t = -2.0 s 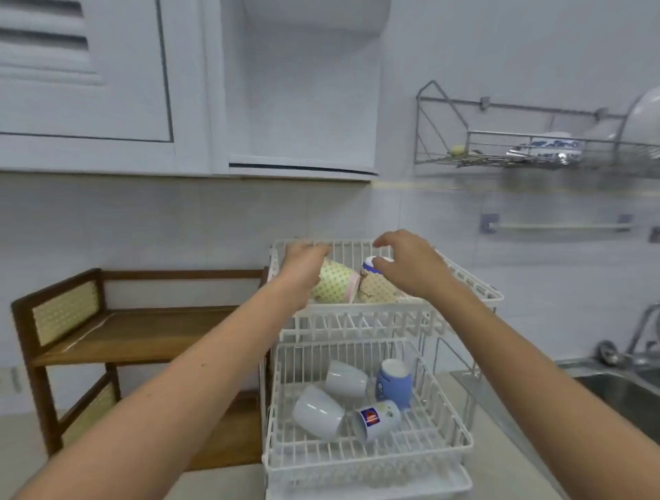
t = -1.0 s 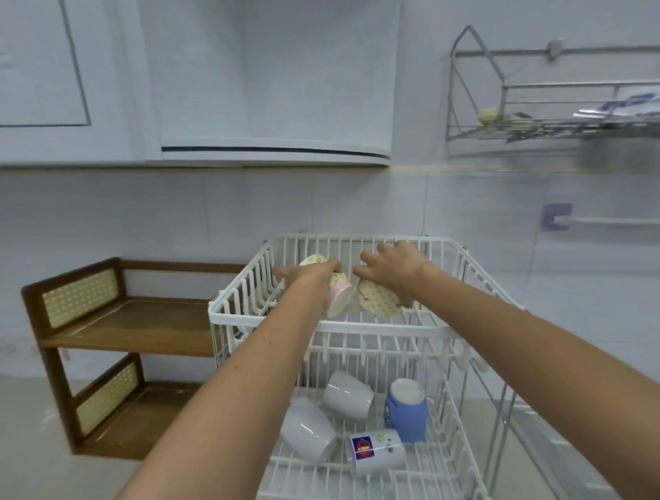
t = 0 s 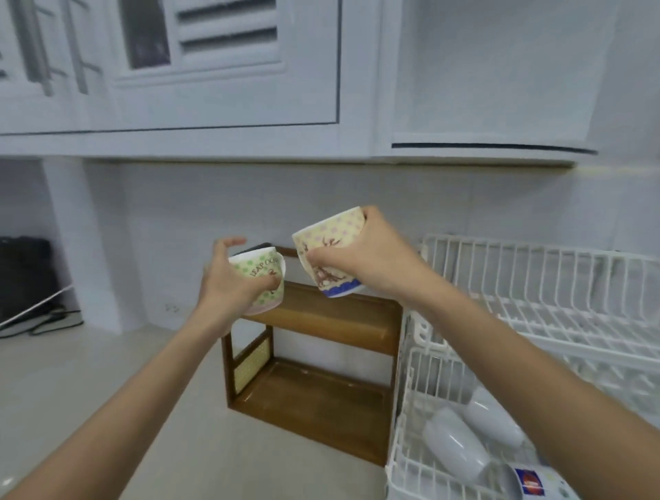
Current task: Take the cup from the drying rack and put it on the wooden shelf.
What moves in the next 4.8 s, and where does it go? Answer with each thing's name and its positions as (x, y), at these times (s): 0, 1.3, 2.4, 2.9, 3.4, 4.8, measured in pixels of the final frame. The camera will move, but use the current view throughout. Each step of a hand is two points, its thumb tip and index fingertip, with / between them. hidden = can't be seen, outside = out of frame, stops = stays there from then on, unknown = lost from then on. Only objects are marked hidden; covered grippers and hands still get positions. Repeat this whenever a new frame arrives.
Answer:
beige Eiffel Tower mug: (332, 253) (311, 289) stops
white mug with yellow label: (455, 444) (455, 444) (455, 444) (449, 436) (423, 494) (270, 372)
small white mug with red and blue logo: (536, 482) (536, 482) (536, 482) (528, 487) (515, 470) (308, 386)
left hand: (277, 281)/(246, 240) (275, 292)/(262, 263) (480, 449)/(434, 428) (476, 437)/(416, 430) outside/(407, 439) (282, 392)/(256, 361)
right hand: (306, 256)/(341, 224) (292, 296)/(328, 279) outside/(536, 460) outside/(537, 465) outside/(494, 440) (291, 407)/(316, 385)

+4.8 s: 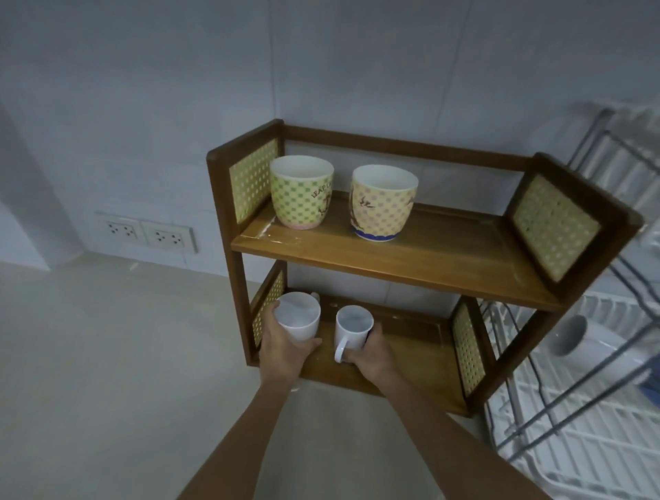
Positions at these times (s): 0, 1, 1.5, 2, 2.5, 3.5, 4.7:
blue cartoon face mug: (652, 381) (652, 381) outside outside outside (472, 210) (479, 219)
white mug with yellow label: (598, 348) (598, 348) (592, 351) (587, 352) outside (377, 362) (414, 340)
left hand: (323, 342)/(276, 304) outside unknown
right hand: (335, 357)/(359, 325) outside unknown

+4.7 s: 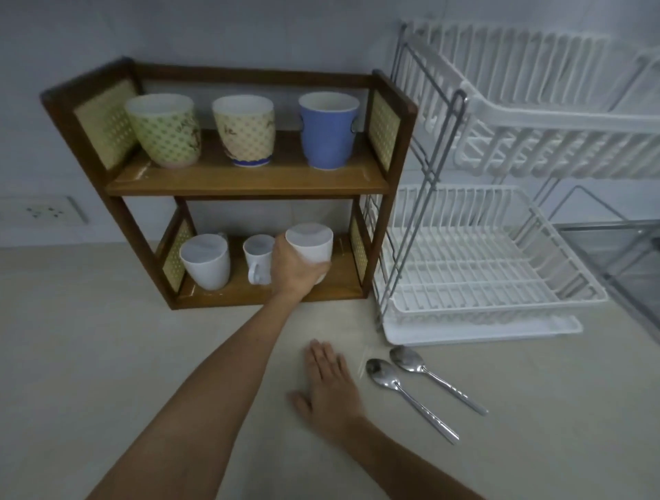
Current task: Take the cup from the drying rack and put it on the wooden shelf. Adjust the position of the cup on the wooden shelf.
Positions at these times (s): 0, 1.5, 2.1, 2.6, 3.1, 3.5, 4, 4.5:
green patterned anchor mug: (165, 130) (165, 130) (170, 130) (167, 131) (157, 123) (151, 117) (140, 109) (140, 109)
beige Eiffel Tower mug: (245, 130) (245, 130) (245, 132) (258, 136) (263, 137) (266, 135) (264, 132) (265, 139)
blue cartoon face mug: (328, 130) (328, 130) (328, 130) (328, 130) (328, 130) (328, 130) (329, 131) (344, 134)
left hand: (333, 261)/(291, 235) (234, 224)/(246, 208) (184, 104)/(157, 92) (203, 108)/(156, 105) (193, 127)/(170, 95) (191, 123)/(164, 91) (269, 107)/(254, 83) (288, 127)/(272, 91)
right hand: (291, 392)/(309, 347) (292, 273)/(290, 243) (215, 85)/(252, 86) (226, 124)/(231, 96) (240, 130)/(234, 89) (250, 133)/(233, 91) (291, 107)/(323, 98) (344, 128)/(311, 104)

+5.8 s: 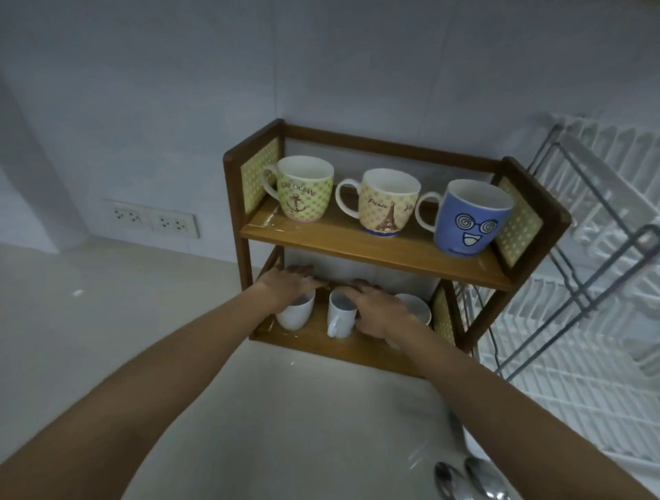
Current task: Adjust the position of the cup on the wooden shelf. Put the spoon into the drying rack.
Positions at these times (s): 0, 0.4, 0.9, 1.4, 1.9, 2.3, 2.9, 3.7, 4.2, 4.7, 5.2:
small white mug with red and blue logo: (342, 312) (342, 315) (351, 314) stops
white mug with yellow label: (411, 313) (411, 313) (411, 313) (411, 313) (403, 321) (408, 328) (403, 324) stops
metal spoon: (453, 485) (453, 485) (453, 485) (453, 485) (453, 485) (453, 485) (453, 485) (453, 485) (453, 485) outside outside
metal spoon: (488, 480) (488, 480) (488, 480) (488, 480) (488, 480) (488, 480) (488, 480) (488, 480) (488, 480) outside outside
left hand: (289, 293)/(324, 277) (310, 308)/(302, 277) (297, 311)/(312, 273) (302, 309)/(308, 271) (344, 310)/(346, 279) (360, 316)/(355, 294) (364, 318)/(361, 296) (368, 323)/(376, 302) (405, 453)/(418, 429) outside outside
right hand: (356, 321)/(335, 289) (349, 313)/(335, 291) (353, 319)/(355, 295) (347, 313)/(362, 296) (388, 319)/(406, 290) (417, 336)/(392, 304) (409, 333)/(390, 295) (400, 356)/(406, 309) (463, 478)/(454, 448) outside outside

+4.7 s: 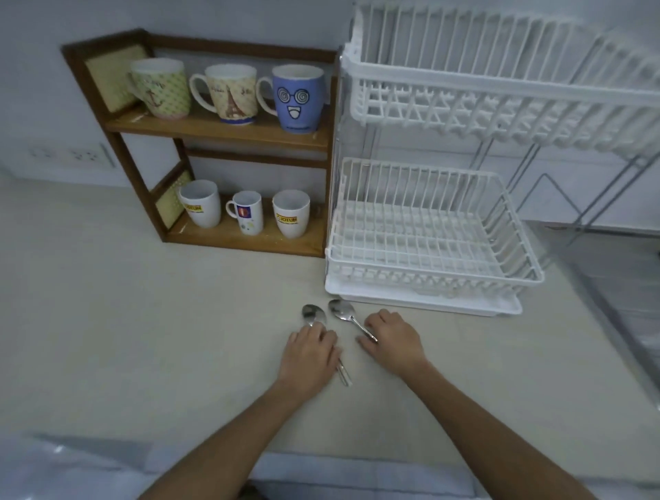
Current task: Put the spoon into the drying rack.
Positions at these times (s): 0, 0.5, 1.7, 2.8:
metal spoon: (328, 342) (299, 330) (380, 234) (378, 238)
metal spoon: (356, 323) (340, 313) (417, 235) (398, 255)
left hand: (336, 353)/(328, 354) (286, 343)/(287, 327) (381, 233)/(383, 231) (382, 239)/(377, 230)
right hand: (361, 334)/(370, 326) (364, 327)/(361, 327) (428, 236)/(426, 239) (407, 242)/(406, 237)

